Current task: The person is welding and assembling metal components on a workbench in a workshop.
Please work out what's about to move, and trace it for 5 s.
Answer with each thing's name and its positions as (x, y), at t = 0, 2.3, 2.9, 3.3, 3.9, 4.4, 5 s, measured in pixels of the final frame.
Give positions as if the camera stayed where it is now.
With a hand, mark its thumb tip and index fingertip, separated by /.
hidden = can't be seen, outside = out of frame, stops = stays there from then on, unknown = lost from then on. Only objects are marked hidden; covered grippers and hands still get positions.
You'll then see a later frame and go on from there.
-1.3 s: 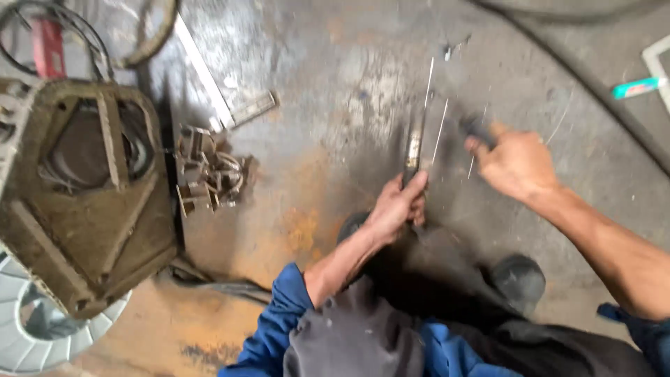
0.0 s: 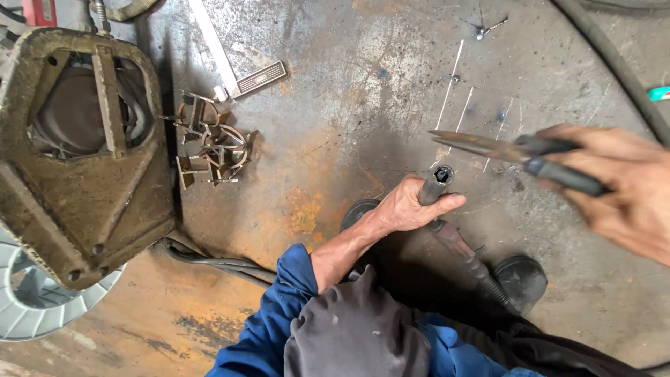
MIG welding torch: (442, 225) (440, 222) (425, 228) (430, 221) (437, 224) stops
long-nose pliers: (518, 154) (575, 120) (595, 130) (604, 135) (507, 135) (490, 143) (504, 135)
left hand: (459, 203)/(436, 209) (468, 190)/(444, 205) (456, 188)/(452, 185) (455, 179)/(434, 189) (460, 183)/(432, 204) (465, 195)/(435, 211) (468, 195)/(442, 207)
right hand: (549, 185)/(550, 189) (668, 74)/outside unknown

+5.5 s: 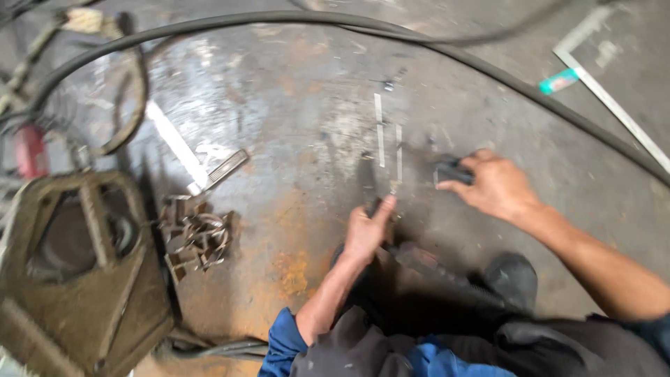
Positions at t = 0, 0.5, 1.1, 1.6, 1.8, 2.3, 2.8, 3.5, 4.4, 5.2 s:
MIG welding torch: (398, 249) (413, 225) (618, 180) outside (643, 211) stops
long-nose pliers: (448, 170) (387, 235) stops
large steel framing square: (612, 105) (612, 105) (612, 105) (612, 105) (612, 105) (612, 105) (580, 135) outside (503, 171) (197, 163)
left hand: (391, 198)/(389, 217) (390, 167)/(392, 170) (444, 230)/(441, 227) (527, 202)/(502, 189) outside (619, 102)/(606, 96) (484, 150)/(470, 148) (524, 178)/(500, 172) (482, 263)/(476, 257) (269, 224)/(283, 229)
right hand: (443, 182)/(461, 164) (434, 264)/(443, 233) (582, 203)/(578, 212) (624, 194)/(636, 190) (573, 190)/(575, 178) (558, 189)/(560, 178) (591, 150)/(604, 140) outside (488, 122)/(478, 123) (422, 191)/(414, 187)

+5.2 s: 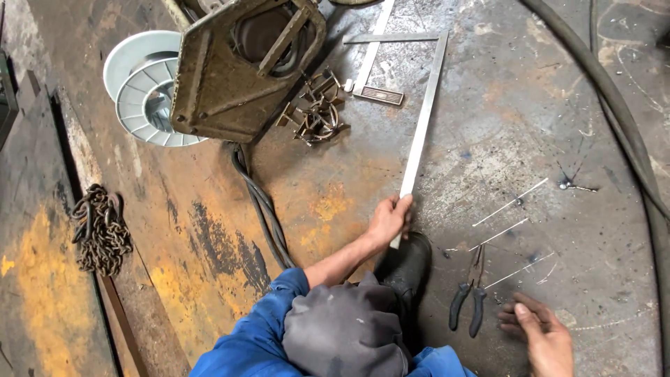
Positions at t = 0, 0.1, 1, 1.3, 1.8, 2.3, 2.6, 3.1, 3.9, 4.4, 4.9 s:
large steel framing square: (425, 115) (418, 108) (417, 120) (416, 131) (428, 143) (448, 95) (426, 114) (387, 67) (427, 95) stops
left hand: (410, 197)/(411, 209) (405, 181)/(407, 192) (398, 183)/(417, 189) (402, 188)/(414, 183) (428, 236)/(440, 225) (424, 244)/(432, 235) (407, 222)/(419, 217) (364, 144)/(369, 144) (452, 213)/(454, 206) (500, 359)/(505, 351) outside
right hand: (522, 309)/(518, 299) (518, 310)/(514, 300) (521, 321)/(515, 310) (518, 321)/(513, 311) (471, 305)/(469, 288) (433, 245)/(444, 234) (461, 273)/(464, 270) (477, 278)/(478, 275) (536, 291)/(547, 294) outside outside

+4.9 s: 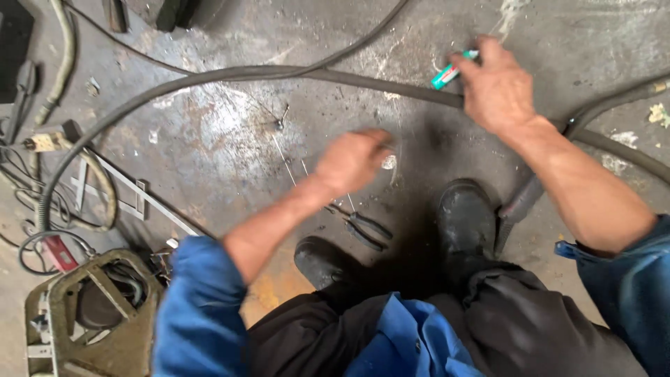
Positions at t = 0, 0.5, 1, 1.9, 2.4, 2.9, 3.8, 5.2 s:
teal paint marker: (452, 70) (399, 136) (373, 119) (301, 72) stops
black plug with cord: hidden hidden hidden hidden hidden hidden outside (545, 14)
left hand: (389, 154)/(392, 140) (390, 133)/(389, 126) (208, 175)/(193, 186) (497, 2)/(477, 1) (454, 19)/(437, 13) (461, 25)/(449, 24) outside outside
right hand: (469, 77)/(456, 58) (401, 150)/(394, 126) (445, 87)/(450, 72) outside unknown

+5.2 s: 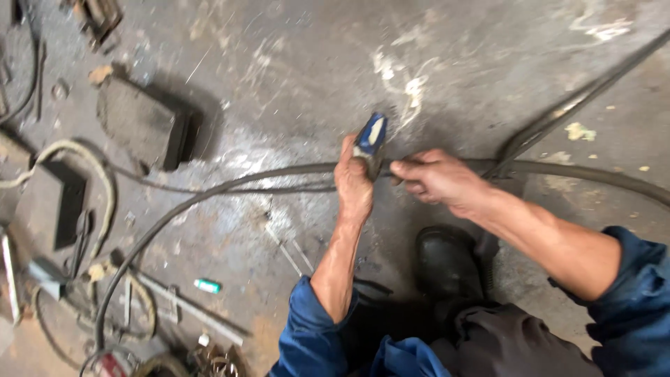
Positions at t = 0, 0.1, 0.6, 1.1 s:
white and blue power strip: (371, 143) (369, 146) (385, 140) (403, 122)
black plug with cord: (394, 171) (391, 172) (400, 172) (424, 136)
left hand: (356, 162)/(373, 140) (355, 164)/(373, 141) (369, 158)/(379, 138) (361, 179)/(345, 161)
right hand: (394, 165)/(396, 185) (394, 167)/(394, 187) (403, 168)/(401, 189) (464, 152)/(474, 147)

